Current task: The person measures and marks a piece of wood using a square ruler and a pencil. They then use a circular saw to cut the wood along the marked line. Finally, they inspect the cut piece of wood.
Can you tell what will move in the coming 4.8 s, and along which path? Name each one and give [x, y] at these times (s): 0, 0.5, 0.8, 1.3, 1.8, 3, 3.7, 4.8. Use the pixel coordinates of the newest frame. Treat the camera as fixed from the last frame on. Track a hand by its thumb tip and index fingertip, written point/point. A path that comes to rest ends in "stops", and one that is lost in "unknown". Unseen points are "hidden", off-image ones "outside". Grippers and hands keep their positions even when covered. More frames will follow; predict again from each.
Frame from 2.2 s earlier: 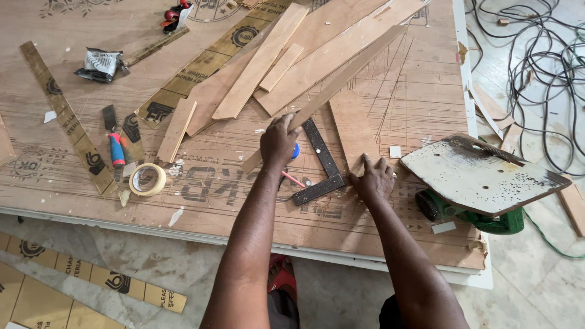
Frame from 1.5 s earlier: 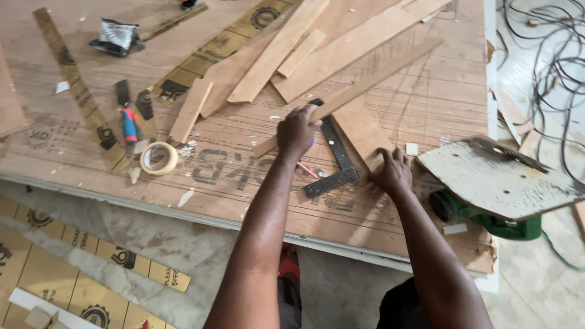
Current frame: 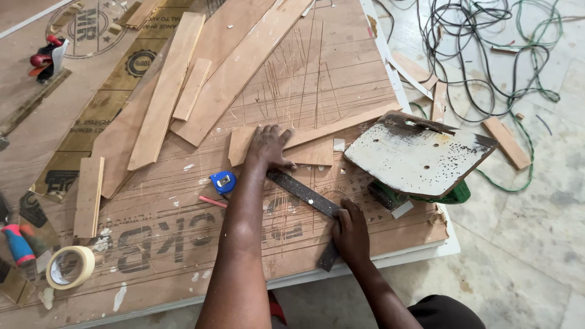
long thin plywood strip: [320, 132] [287, 115] [289, 122] [314, 138] [311, 132] [294, 141] stops
short wide plywood board: [282, 146] [257, 156] [258, 158] [268, 159] [255, 162] [208, 163] stops
black try square: [313, 203] [311, 206] [335, 208] [324, 175] [312, 144] [261, 143] [256, 133] [257, 135]
left hand: [298, 171]/[290, 130] [283, 162]/[256, 131] [276, 161]/[265, 134] [284, 159]/[279, 145] [297, 164]/[282, 137] [258, 156]/[256, 150] [258, 156]/[254, 149] [254, 161]/[254, 154]
right hand: [337, 223]/[339, 213] [335, 230]/[350, 211] [355, 230]/[370, 226] [349, 201]/[351, 197] [332, 170]/[334, 168] [285, 166]/[286, 165] [282, 168]/[272, 171] [280, 170]/[274, 173]

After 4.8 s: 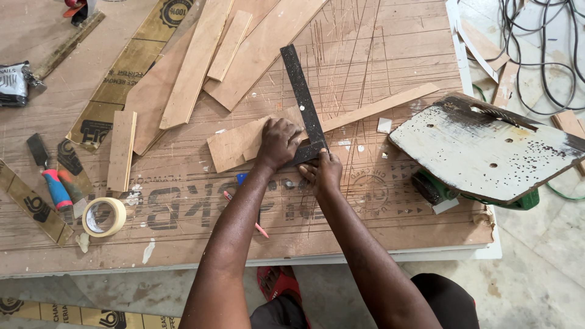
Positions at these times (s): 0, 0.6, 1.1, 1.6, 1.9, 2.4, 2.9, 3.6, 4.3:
black try square: [304, 111] [296, 106] [294, 108] [291, 110] [290, 112] [289, 112] [289, 111] [291, 110] [297, 103]
left hand: [298, 138]/[300, 131] [306, 144]/[297, 133] [306, 156]/[298, 131] [303, 158]/[300, 128] [301, 158]/[298, 129] [301, 158]/[297, 129] [296, 156]/[298, 130] [299, 158]/[299, 129] [300, 150]/[305, 124]
right hand: [324, 151]/[316, 153] [319, 145]/[313, 149] [318, 143]/[316, 150] [313, 142]/[310, 149] [312, 143]/[308, 151] [311, 143]/[305, 151] [313, 143]/[304, 149] [314, 141]/[308, 149] [318, 136]/[310, 145]

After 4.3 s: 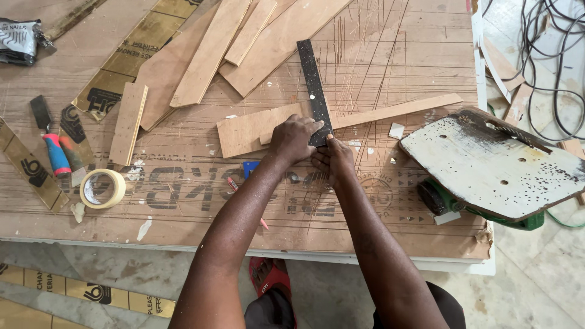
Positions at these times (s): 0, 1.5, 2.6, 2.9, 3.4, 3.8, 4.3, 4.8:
long thin plywood strip: [362, 118] [358, 119] [358, 115] [359, 115] [416, 94] [423, 93] [418, 93] [425, 93]
green circular saw: [491, 172] [491, 172] [455, 171] [402, 183] [386, 139] [385, 133] stops
left hand: [311, 148]/[320, 123] [314, 150]/[323, 128] [317, 146]/[326, 123] [317, 144]/[326, 124] [318, 142]/[325, 120] [322, 129]/[325, 125] [314, 130]/[326, 126] [316, 130]/[328, 124]
right hand: [331, 137]/[321, 144] [491, 217]/[475, 210] [504, 197]/[497, 193] [423, 190]/[424, 182] [401, 148]/[401, 140] [399, 139]/[400, 132] [394, 138]/[396, 132] [394, 139]/[395, 129]

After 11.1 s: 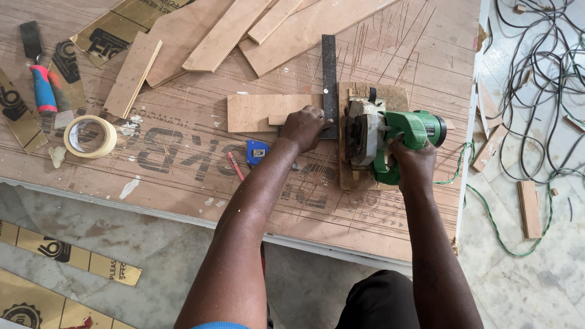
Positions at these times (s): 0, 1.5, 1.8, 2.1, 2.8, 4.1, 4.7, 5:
short laminated plywood strip: hidden [299, 122] [300, 120] [307, 122] [300, 118] [300, 115] [319, 113] [326, 159]
black try square: [329, 92] [328, 96] [331, 93] [332, 96] [324, 89] [262, 51] [239, 78] [248, 96]
green circular saw: [388, 139] [455, 171] [463, 189] [465, 196] [441, 194] [453, 177] stops
left hand: [310, 127]/[324, 126] [312, 143]/[325, 125] [312, 144]/[328, 122] [311, 143]/[326, 117] [303, 136]/[310, 119] [256, 72]/[248, 63] [216, 113]/[218, 93] [320, 158]/[330, 126]
right hand: [390, 141]/[395, 140] [493, 187]/[488, 183] [490, 226]/[473, 217] [474, 230]/[463, 219] [406, 205]/[404, 204] [337, 177]/[337, 174] [329, 146]/[331, 135] [327, 174]/[332, 159]

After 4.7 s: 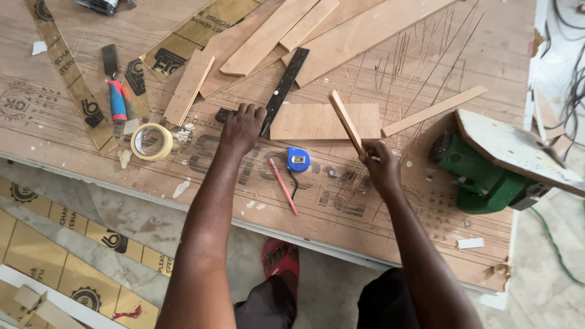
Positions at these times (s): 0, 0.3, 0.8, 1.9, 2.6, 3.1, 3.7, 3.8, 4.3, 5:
short laminated plywood strip: [347, 123] [352, 162] [365, 160] [364, 140] [372, 152] [372, 147] [359, 135] [355, 135] [335, 119] [352, 94]
black try square: [277, 99] [282, 110] stops
left hand: [258, 130]/[259, 113] [343, 156]/[352, 127] [369, 157]/[362, 124] [312, 113]/[316, 109] [324, 124]/[318, 138] [321, 125]/[315, 143] [308, 105]/[305, 111] [309, 102]/[306, 103] [306, 92]/[308, 77] [320, 77]/[319, 52]
right hand: [361, 156]/[362, 145] [358, 181]/[362, 166] [361, 179]/[361, 163] [393, 170]/[406, 146] [396, 170]/[410, 150] [422, 160]/[419, 150] [411, 152]/[406, 147] [403, 152]/[399, 147] [352, 149]/[358, 137] [363, 124]/[373, 109]

